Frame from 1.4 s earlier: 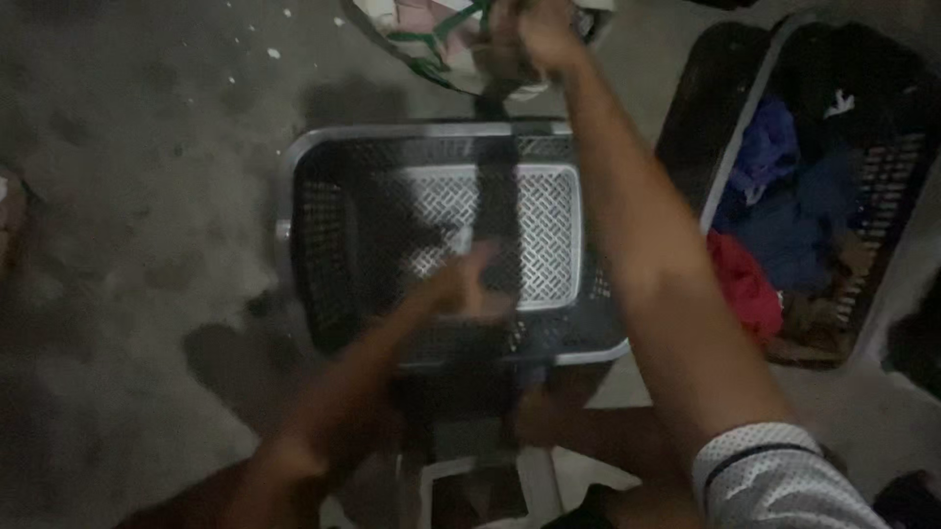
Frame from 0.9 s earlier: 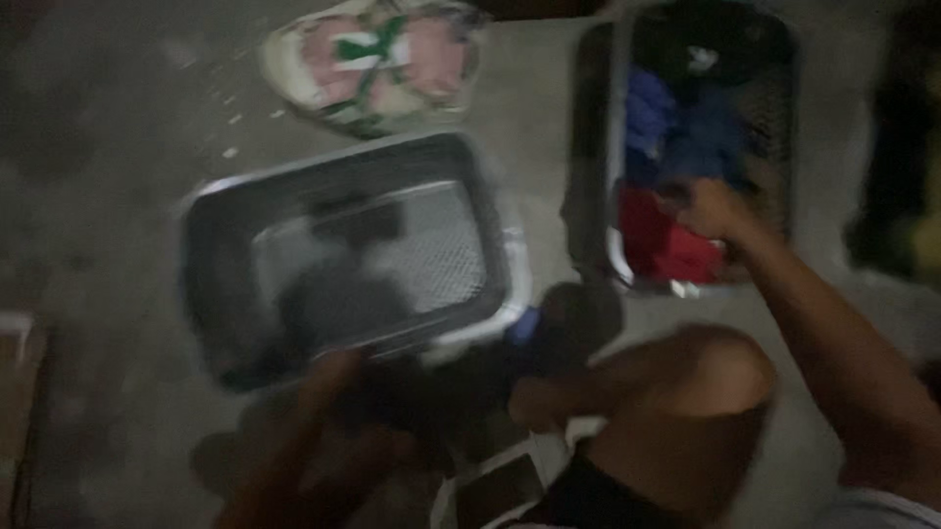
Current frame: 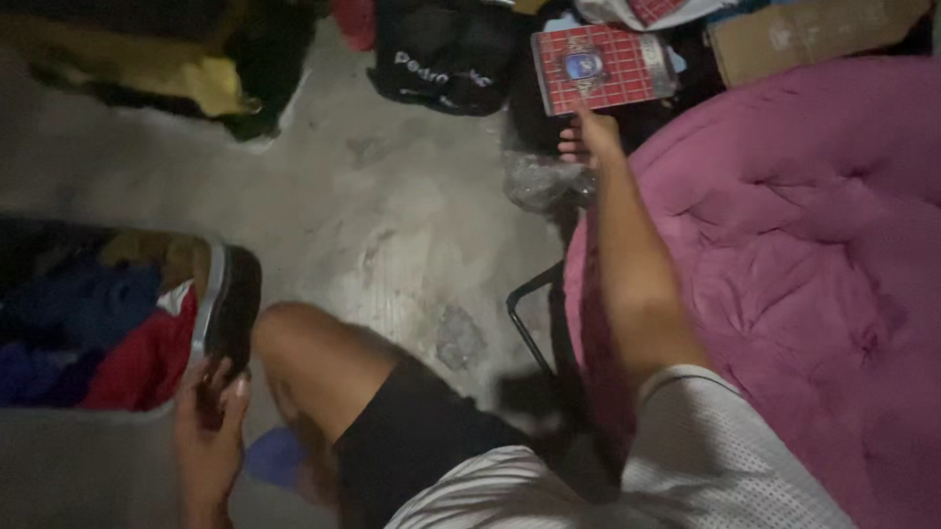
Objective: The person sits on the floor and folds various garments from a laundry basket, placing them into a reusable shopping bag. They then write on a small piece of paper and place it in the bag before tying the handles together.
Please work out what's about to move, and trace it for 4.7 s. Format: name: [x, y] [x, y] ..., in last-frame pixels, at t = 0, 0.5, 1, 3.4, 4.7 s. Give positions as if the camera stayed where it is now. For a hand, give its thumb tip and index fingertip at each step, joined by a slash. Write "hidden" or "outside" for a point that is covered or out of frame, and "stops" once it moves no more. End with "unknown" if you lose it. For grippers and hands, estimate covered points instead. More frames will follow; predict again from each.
red plaid notebook: [603, 68] [590, 78] [563, 92] outside outside
left hand: [239, 394]/[209, 367] [201, 416]/[178, 390] [264, 359]/[236, 332] outside outside
right hand: [565, 97]/[560, 117] [575, 94]/[566, 109] [567, 122]/[566, 112] outside outside

